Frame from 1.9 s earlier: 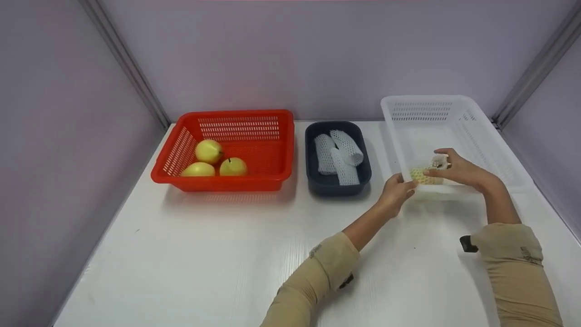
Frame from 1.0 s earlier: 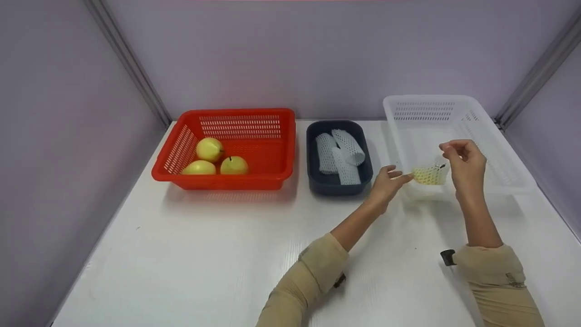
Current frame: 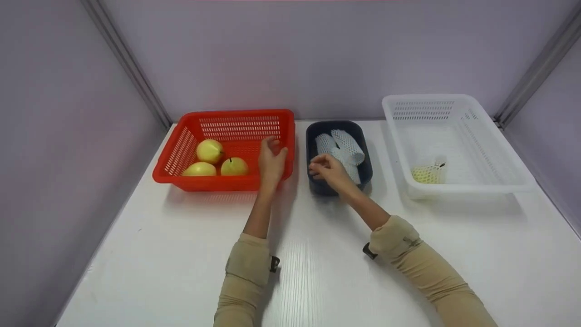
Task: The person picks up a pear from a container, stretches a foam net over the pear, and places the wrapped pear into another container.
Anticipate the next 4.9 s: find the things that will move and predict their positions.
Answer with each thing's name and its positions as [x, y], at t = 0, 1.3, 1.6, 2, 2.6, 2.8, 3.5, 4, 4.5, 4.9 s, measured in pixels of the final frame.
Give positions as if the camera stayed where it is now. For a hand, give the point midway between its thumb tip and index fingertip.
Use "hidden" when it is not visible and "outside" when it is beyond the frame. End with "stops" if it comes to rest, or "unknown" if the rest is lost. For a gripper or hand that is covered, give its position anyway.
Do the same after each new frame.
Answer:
yellow pear: [234, 168] [234, 168] [237, 168] [239, 166] [243, 164] [244, 164] [243, 158] [245, 146] [257, 138] [272, 141]
left hand: [279, 142] [232, 143] [229, 152] [237, 165] [244, 162] [243, 162] [241, 154] [242, 142] [254, 134] [269, 137]
right hand: [310, 163] [282, 165] [282, 165] [282, 166] [282, 166] [282, 165] [282, 165] [282, 165] [282, 165] [286, 163]

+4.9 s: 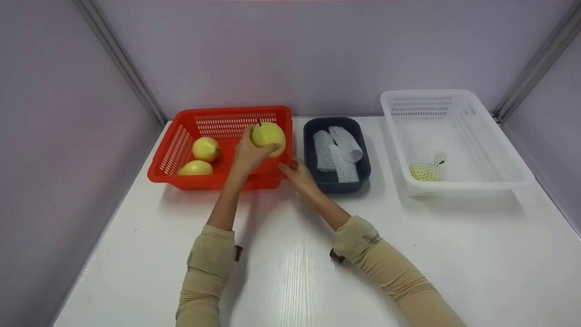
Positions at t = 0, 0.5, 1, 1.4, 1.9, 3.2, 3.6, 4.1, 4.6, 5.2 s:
yellow pear: [269, 139] [291, 149] [319, 168] [336, 187] [342, 207] [344, 217] stops
left hand: [265, 135] [289, 145] [317, 164] [334, 186] [337, 208] [340, 218] [339, 217] [328, 176] [309, 170] [313, 176]
right hand: [284, 161] [309, 147] [328, 163] [341, 185] [347, 205] [345, 215] [345, 215] [354, 197] [349, 166] [342, 147]

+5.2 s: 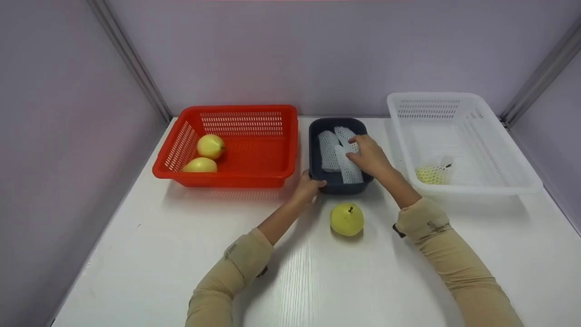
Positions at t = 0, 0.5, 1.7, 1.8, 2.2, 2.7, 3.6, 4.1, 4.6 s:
white foam net sleeve: [348, 140] [347, 140] [350, 124] [349, 126] [348, 132] [356, 138] [349, 142] [351, 153] [356, 154]
left hand: [317, 176] [318, 177] [319, 177] [319, 177] [318, 175] [322, 164] [337, 170] stops
right hand: [348, 147] [350, 147] [366, 134] [365, 136] [365, 146] [371, 154] [362, 164] [359, 170] [355, 170]

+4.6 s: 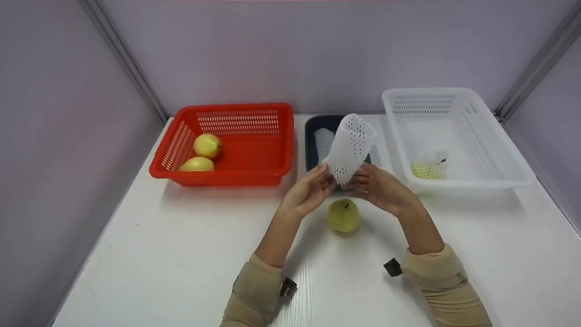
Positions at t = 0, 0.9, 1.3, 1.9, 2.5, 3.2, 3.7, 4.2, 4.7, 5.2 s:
white foam net sleeve: [350, 150] [348, 156] [349, 165] [347, 188] [345, 200] [347, 198] [345, 199] [345, 207] stops
left hand: [328, 165] [327, 163] [328, 167] [327, 190] [325, 207] [336, 206] [335, 212] [337, 219] [336, 214] [335, 218]
right hand: [350, 166] [361, 159] [360, 165] [354, 191] [358, 202] [350, 204] [348, 210] [351, 216] stops

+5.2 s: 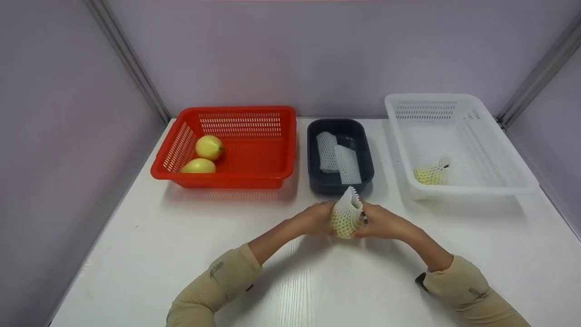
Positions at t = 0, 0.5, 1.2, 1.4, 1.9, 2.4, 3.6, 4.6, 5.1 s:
yellow pear: [346, 222] [345, 208] [353, 154] [355, 152] [355, 152] [355, 151] [343, 158] [355, 170] [353, 167]
white foam net sleeve: [347, 214] [346, 202] [353, 146] [355, 145] [355, 144] [355, 145] [343, 151] [355, 167] [353, 167]
left hand: [337, 223] [335, 206] [333, 158] [334, 155] [335, 156] [335, 154] [336, 157] [346, 170] [348, 168]
right hand: [349, 221] [351, 206] [373, 149] [375, 148] [374, 153] [374, 152] [367, 160] [373, 162] [373, 159]

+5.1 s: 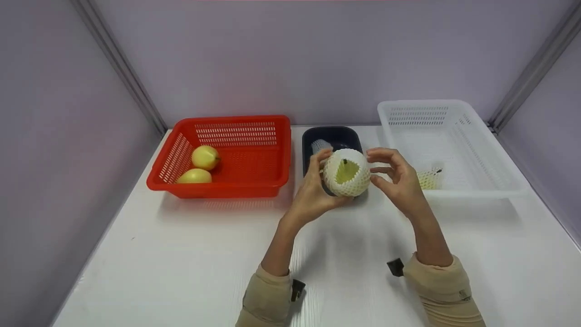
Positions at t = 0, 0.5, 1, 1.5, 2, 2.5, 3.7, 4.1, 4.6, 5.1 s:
yellow pear: [347, 174] [347, 172] [355, 174] [355, 174] [363, 164] [391, 157] [463, 170] [458, 176] [459, 180] [458, 181]
white foam net sleeve: [347, 174] [347, 172] [354, 170] [354, 168] [366, 159] [395, 151] [465, 165] [459, 170] [460, 176] [461, 180]
left hand: [342, 174] [343, 173] [347, 179] [346, 179] [358, 166] [384, 161] [411, 181] stops
right hand: [366, 166] [352, 173] [369, 161] [361, 168] [366, 164] [395, 150] [464, 155] [457, 168] [461, 172] [467, 177]

